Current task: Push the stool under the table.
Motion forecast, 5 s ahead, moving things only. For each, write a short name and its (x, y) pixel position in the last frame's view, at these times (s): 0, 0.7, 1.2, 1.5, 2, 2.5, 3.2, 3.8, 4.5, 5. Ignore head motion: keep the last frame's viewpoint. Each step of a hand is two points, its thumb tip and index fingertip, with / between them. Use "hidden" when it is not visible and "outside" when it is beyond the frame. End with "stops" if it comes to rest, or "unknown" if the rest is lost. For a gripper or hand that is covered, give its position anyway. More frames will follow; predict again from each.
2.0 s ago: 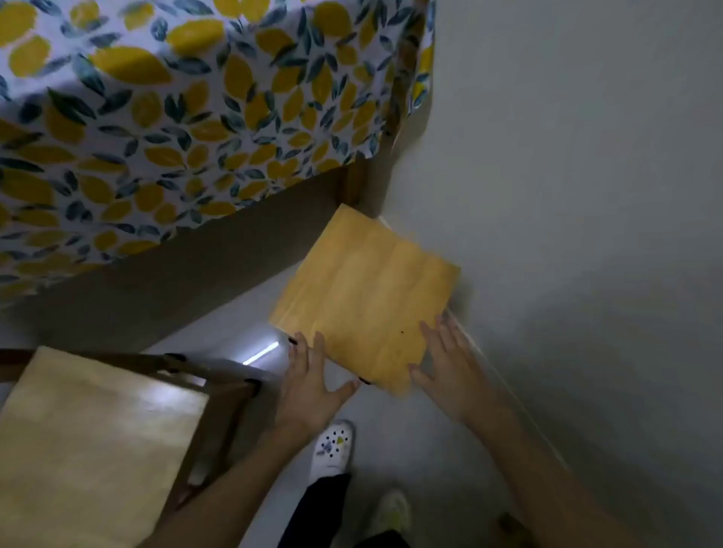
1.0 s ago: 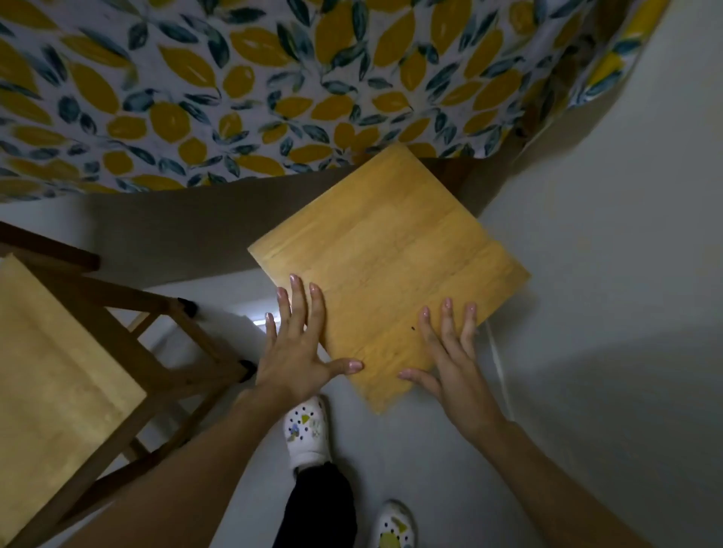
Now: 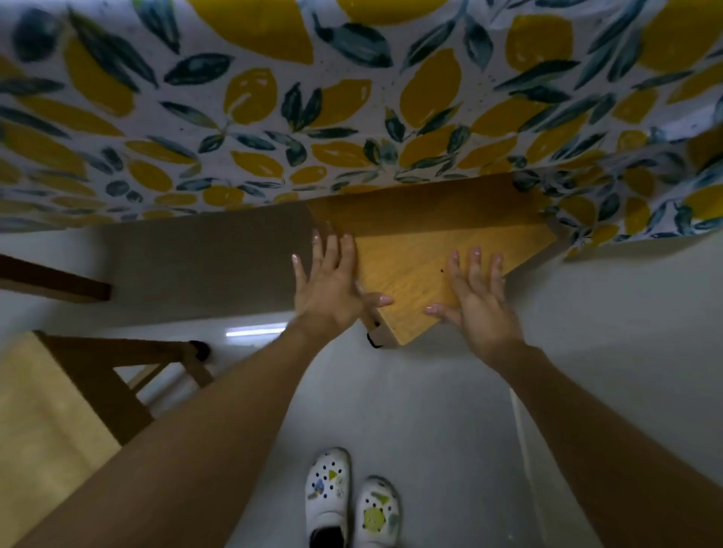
square wooden stool: (424, 249) (396, 255) (396, 255) (396, 255) (396, 255) (396, 255) hidden hidden hidden hidden
square wooden stool: (62, 418) (83, 454) (121, 434) (104, 429) (58, 307) outside hidden hidden hidden hidden
left hand: (392, 295)/(349, 227) outside outside outside outside outside unknown
right hand: (427, 307)/(454, 254) (129, 524)/(166, 441) outside/(66, 537) outside/(82, 498) outside/(73, 319) outside unknown

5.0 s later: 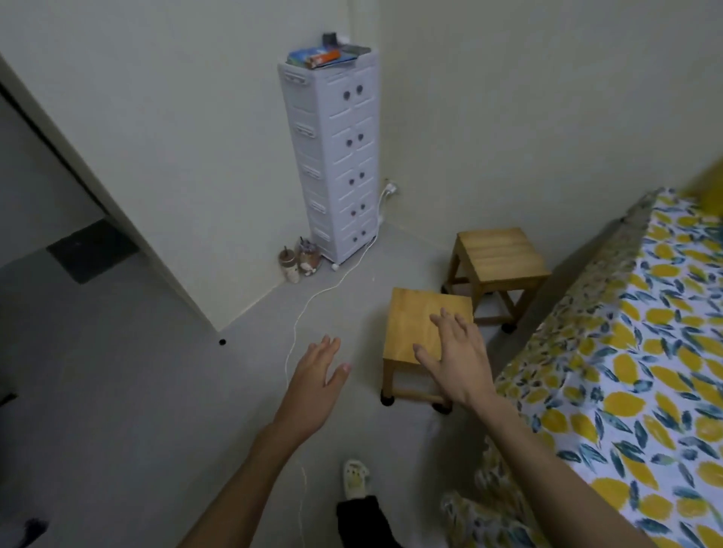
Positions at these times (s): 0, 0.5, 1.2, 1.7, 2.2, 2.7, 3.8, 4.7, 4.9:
square wooden stool: (499, 269) (499, 269) (499, 269) (499, 269) (501, 266) (541, 277) (561, 291) stops
left hand: (346, 363)/(336, 335) (349, 223)/(350, 210) (407, 173)/(416, 166) (453, 211)/(465, 203) (470, 241)/(482, 240) (509, 252)/(517, 252) (509, 263)/(525, 259) (406, 294)/(441, 297) (408, 297)/(444, 301)
right hand: (416, 345)/(433, 317) (396, 224)/(416, 214) (432, 196)/(452, 200) (471, 233)/(486, 242) (476, 250)/(491, 262) (519, 260)/(537, 272) (517, 276)/(533, 291) (401, 306)/(405, 328) (404, 311)/(406, 335)

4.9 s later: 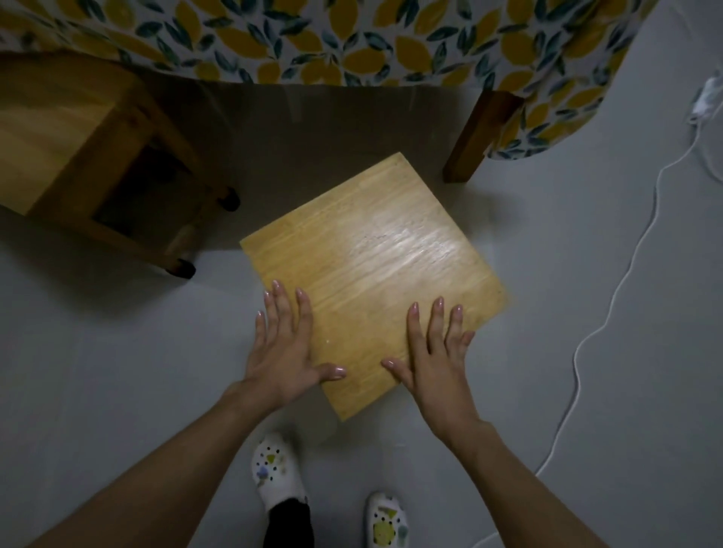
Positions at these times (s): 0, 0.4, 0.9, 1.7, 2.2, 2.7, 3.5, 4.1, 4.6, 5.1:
square wooden stool: (85, 153) (85, 153) (85, 153) (85, 153) (88, 160) (129, 159) (147, 172) (164, 148) (159, 153) (114, 170)
square wooden stool: (373, 280) (380, 217) (390, 137) (417, 148) (362, 168) stops
left hand: (351, 367)/(299, 285) (368, 265)/(313, 197) (375, 148)/(330, 92) (334, 139)/(322, 88) (26, 130)/(12, 90) outside outside (2, 158)/outside outside (135, 115)/(117, 67)
right hand: (384, 354)/(415, 317) (397, 249)/(423, 224) (405, 142)/(428, 102) (399, 104)/(425, 85) (85, 159)/(132, 126) (11, 212)/(23, 149) (48, 213)/(63, 168) (51, 157)/(69, 121) (28, 141)/(52, 103) (197, 121)/(253, 101)

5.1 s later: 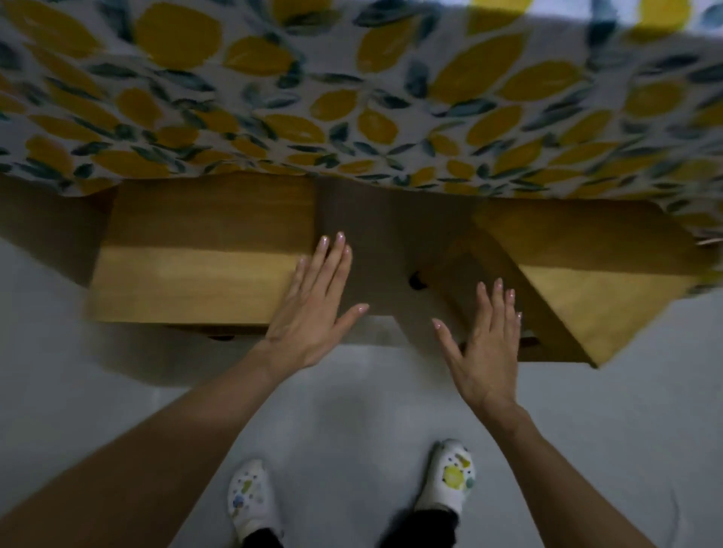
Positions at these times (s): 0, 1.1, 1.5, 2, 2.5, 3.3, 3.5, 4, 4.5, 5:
square wooden stool: (571, 277) (643, 260) (617, 279) (653, 282) (685, 266) outside outside outside outside hidden
left hand: (364, 301)/(345, 242) (534, 286)/(538, 237) (539, 342)/(526, 294) (600, 348)/(570, 294) (638, 321)/(608, 269) (715, 292)/(673, 248) outside outside outside outside
right hand: (438, 316)/(483, 283) (558, 309)/(587, 284) (580, 351)/(591, 304) (647, 361)/(646, 303) (684, 325)/(679, 269) outside outside unknown

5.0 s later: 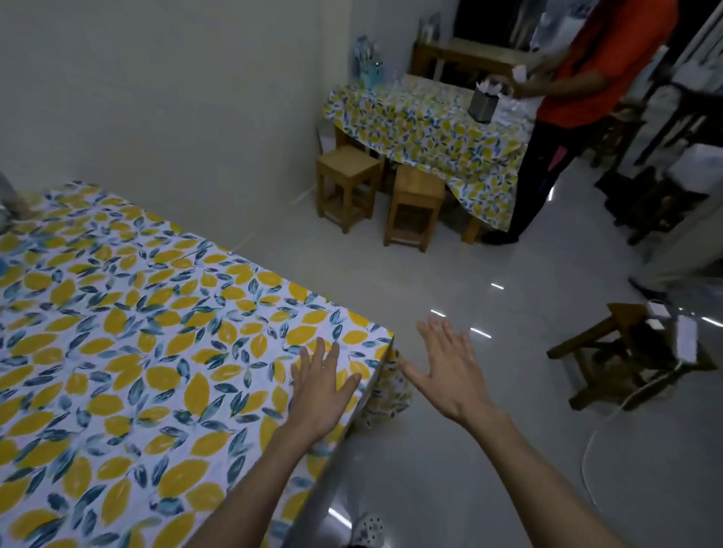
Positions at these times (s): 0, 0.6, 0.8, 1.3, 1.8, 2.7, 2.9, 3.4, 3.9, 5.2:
square wooden stool: hidden (199, 268) (199, 268) (199, 268) (199, 268) (183, 268) (184, 272) (192, 276) (210, 273) (178, 291)
left hand: (359, 369)/(335, 337) (381, 226)/(350, 227) (377, 205)/(347, 211) (300, 169)/(276, 172) (265, 167)/(243, 169) (212, 260)/(196, 268) (213, 262)/(197, 269) (224, 247)/(212, 258) (237, 231)/(231, 243) (198, 244)/(188, 259)
right hand: (405, 357)/(422, 317) (404, 214)/(402, 197) (386, 182)/(379, 169) (308, 131)/(295, 126) (249, 130)/(232, 132) (223, 256)/(199, 258) (221, 259)/(199, 260) (227, 249)/(206, 251) (226, 227)/(211, 233) (190, 241)/(170, 248)

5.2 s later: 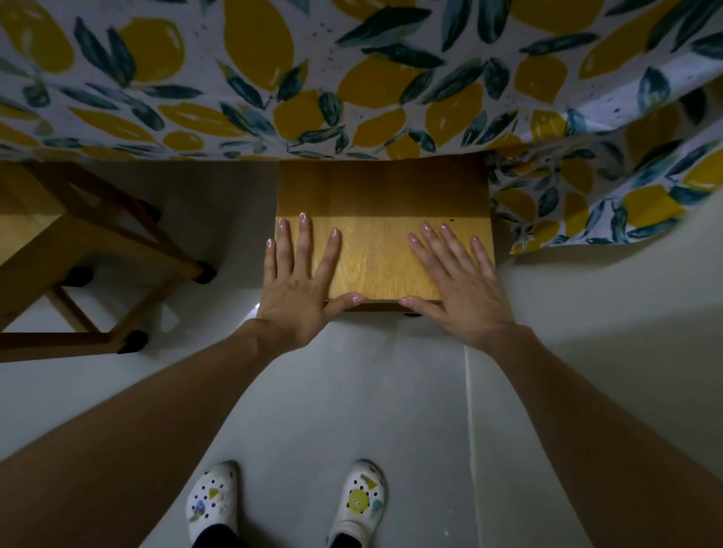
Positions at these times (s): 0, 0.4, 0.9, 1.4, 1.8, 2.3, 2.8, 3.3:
square wooden stool: (382, 232) (409, 230) (319, 244) stops
square wooden stool: (62, 249) (62, 249) (6, 245) (53, 228) (43, 243) (58, 256) (0, 225) (4, 229)
left hand: (359, 290)/(331, 228) (319, 278)/(313, 227) outside outside outside outside outside outside
right hand: (405, 296)/(417, 234) (372, 286)/(412, 234) outside outside outside outside outside outside

